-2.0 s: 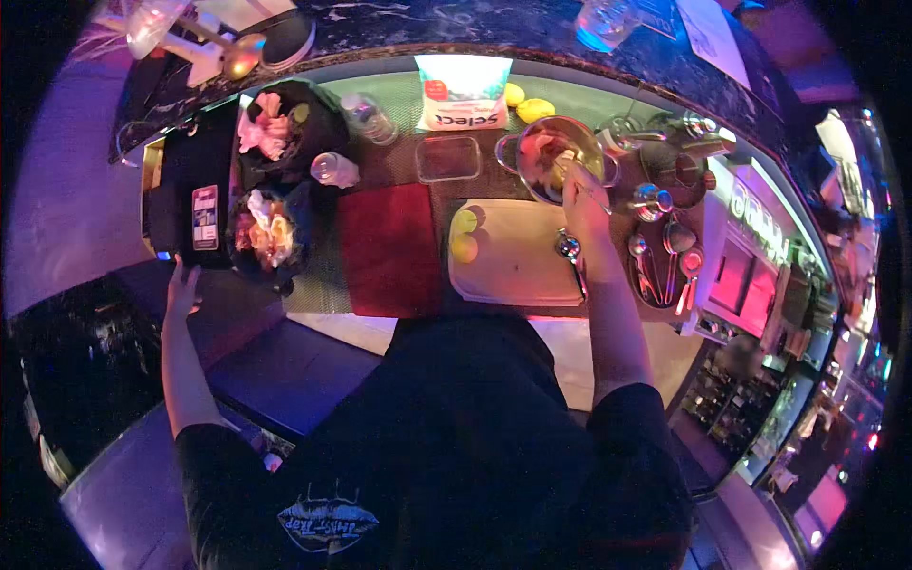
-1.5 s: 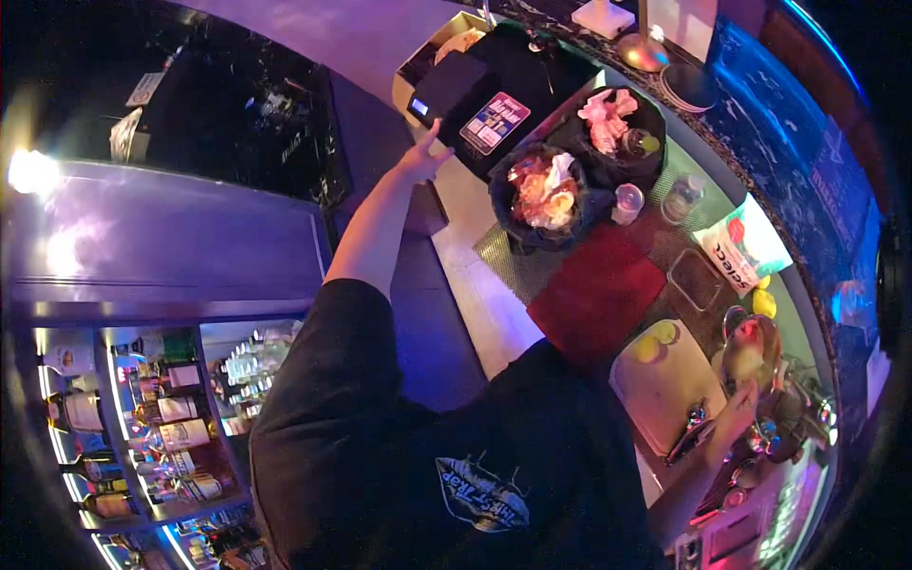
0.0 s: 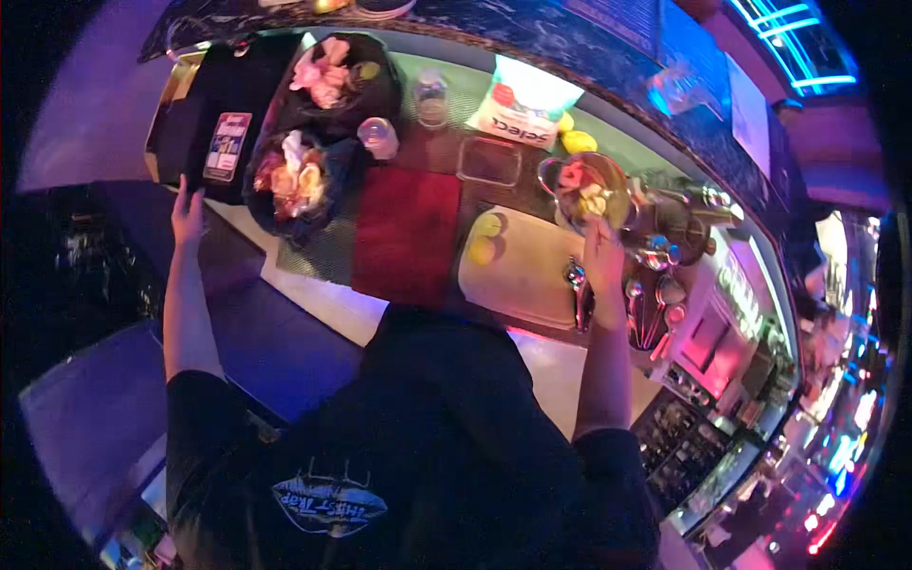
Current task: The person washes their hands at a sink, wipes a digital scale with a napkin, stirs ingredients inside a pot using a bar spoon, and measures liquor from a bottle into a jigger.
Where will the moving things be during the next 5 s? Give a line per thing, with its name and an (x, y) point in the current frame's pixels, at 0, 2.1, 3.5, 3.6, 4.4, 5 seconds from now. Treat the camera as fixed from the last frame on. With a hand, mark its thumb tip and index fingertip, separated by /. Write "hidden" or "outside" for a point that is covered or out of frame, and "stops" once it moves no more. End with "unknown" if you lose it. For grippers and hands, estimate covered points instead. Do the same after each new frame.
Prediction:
long metal bar spoon: (598, 228) (622, 222) (624, 216) (634, 217) (643, 226) (625, 228)
right hand: (593, 227)/(591, 216) (617, 222)/(612, 214) (619, 223)/(615, 212) (627, 221)/(625, 210) (635, 228)/(632, 219) (620, 225)/(616, 214)

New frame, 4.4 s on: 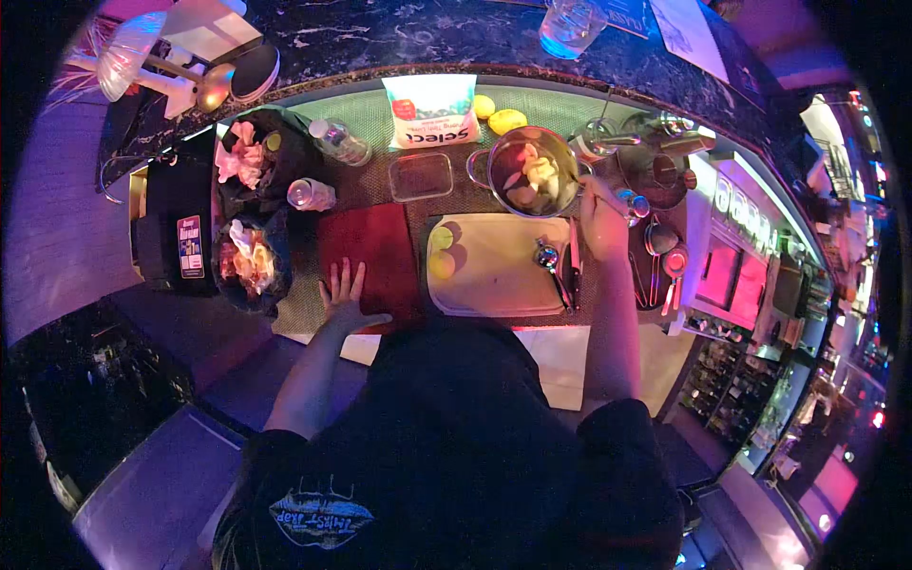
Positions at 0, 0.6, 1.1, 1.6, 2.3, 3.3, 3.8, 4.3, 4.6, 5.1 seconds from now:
long metal bar spoon: (591, 190) (568, 200) (580, 190) (554, 209) (573, 197) (551, 196) (567, 200) (565, 203) (566, 187) (578, 191)
right hand: (583, 194)/(577, 185) (561, 199)/(554, 188) (574, 187)/(570, 180) (534, 205)/(530, 204) (564, 188)/(564, 184) (540, 191)/(538, 188) (557, 202)/(552, 208) (554, 203)/(551, 205) (558, 188)/(549, 188) (564, 190)/(561, 193)

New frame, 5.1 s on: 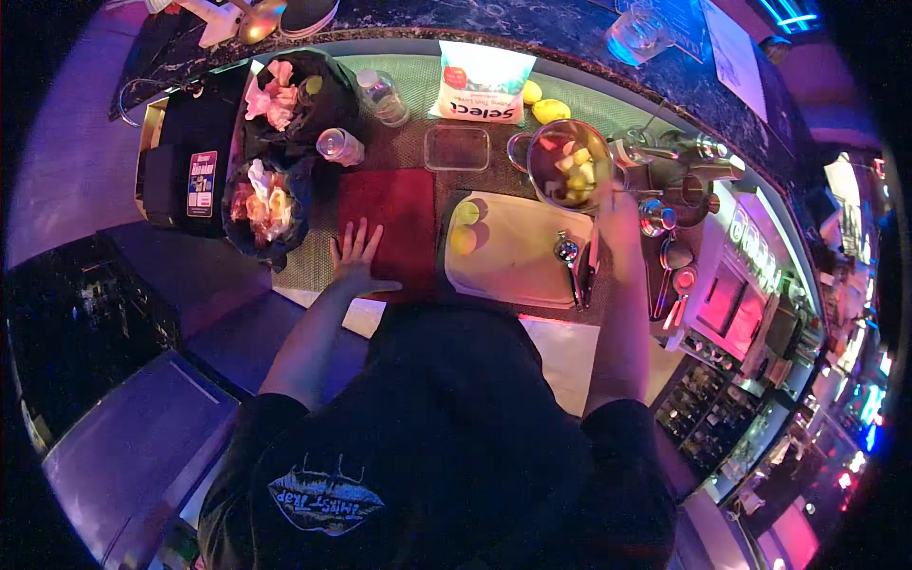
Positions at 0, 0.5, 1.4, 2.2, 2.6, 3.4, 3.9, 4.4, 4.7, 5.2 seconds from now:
long metal bar spoon: (613, 192) (615, 193) (599, 193) (614, 193) (605, 186) (607, 202) (611, 193) (603, 191) (614, 202) (591, 204)
right hand: (600, 188)/(595, 191) (607, 188)/(607, 200) (582, 191)/(576, 192) (604, 190)/(600, 196) (599, 176)/(585, 181) (596, 198)/(592, 193) (599, 188)/(587, 188) (585, 183)/(578, 175) (601, 199)/(596, 201) (578, 202)/(570, 204)

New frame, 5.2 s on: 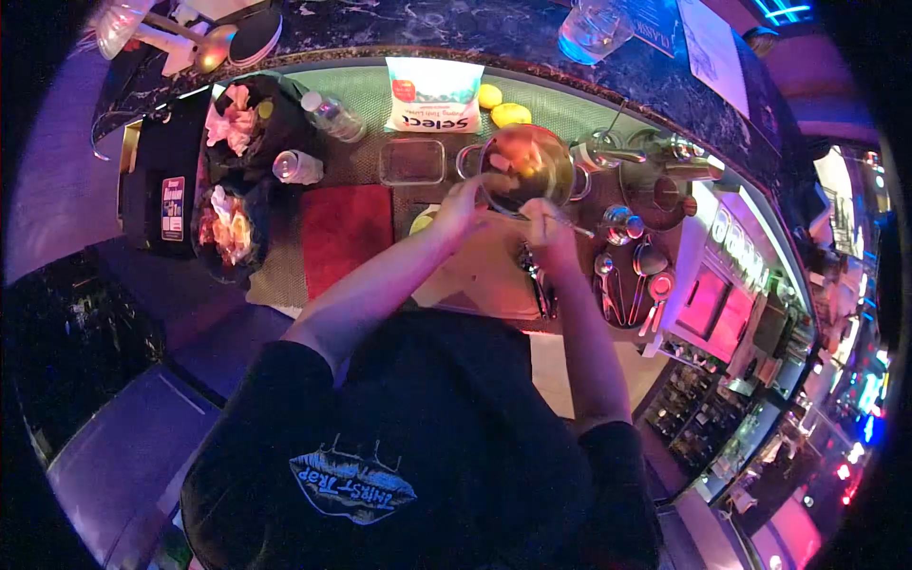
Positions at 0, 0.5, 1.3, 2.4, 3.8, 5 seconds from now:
long metal bar spoon: (549, 215) (570, 216) (554, 225) (555, 223) (559, 197) (578, 203)
left hand: (477, 179)/(488, 183) (477, 169)/(505, 187) (394, 225)/(390, 206) unknown
right hand: (534, 214)/(527, 215) (553, 208)/(551, 210) (543, 209)/(541, 205) (531, 227)/(533, 218) (546, 197)/(541, 193) (562, 197)/(560, 196)

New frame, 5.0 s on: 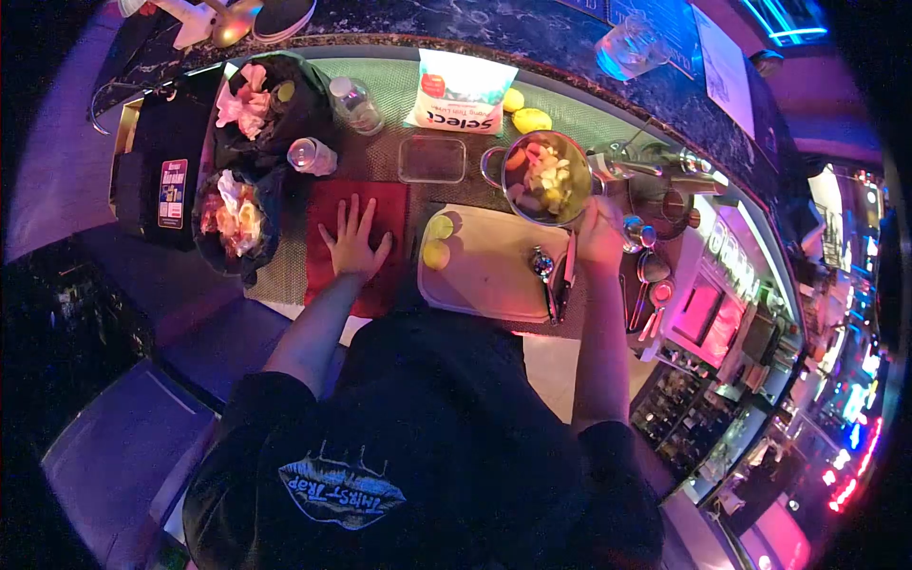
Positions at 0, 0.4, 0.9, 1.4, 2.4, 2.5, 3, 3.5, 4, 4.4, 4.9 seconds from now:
long metal bar spoon: (598, 211) (589, 216) (566, 189) (574, 195) (580, 179) (587, 174) (587, 180) (589, 194) (586, 186) (581, 188) (591, 209)
right hand: (584, 205)/(581, 203) (581, 210)/(580, 208) (545, 175)/(540, 169) (561, 191)/(558, 184) (568, 175)/(560, 172) (570, 170)/(564, 165) (572, 178)/(564, 177) (577, 191)/(568, 191) (569, 189)/(565, 189) (569, 195)/(566, 197) (567, 209)/(567, 208)

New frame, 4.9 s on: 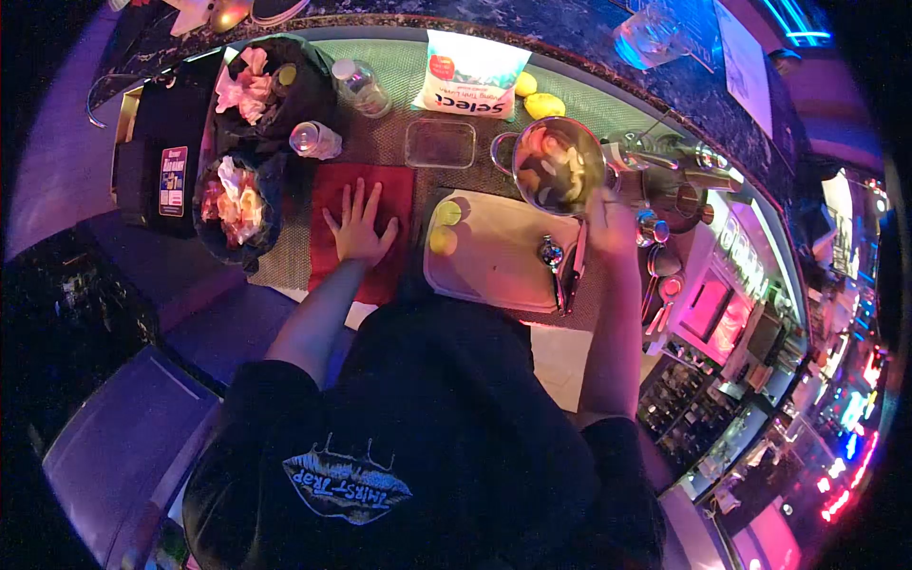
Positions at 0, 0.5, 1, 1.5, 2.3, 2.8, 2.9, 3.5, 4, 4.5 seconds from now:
long metal bar spoon: (604, 201) (618, 171) (604, 159) (605, 182) (608, 177) (583, 206) (589, 207) (596, 203) (585, 170) (597, 177)
right hand: (579, 199)/(580, 198) (600, 161)/(593, 156) (581, 156)/(575, 152) (590, 183)/(583, 186) (597, 173)/(589, 172) (572, 203)/(565, 201) (572, 204)/(566, 203) (583, 205)/(576, 199) (574, 170)/(569, 165) (586, 171)/(582, 168)

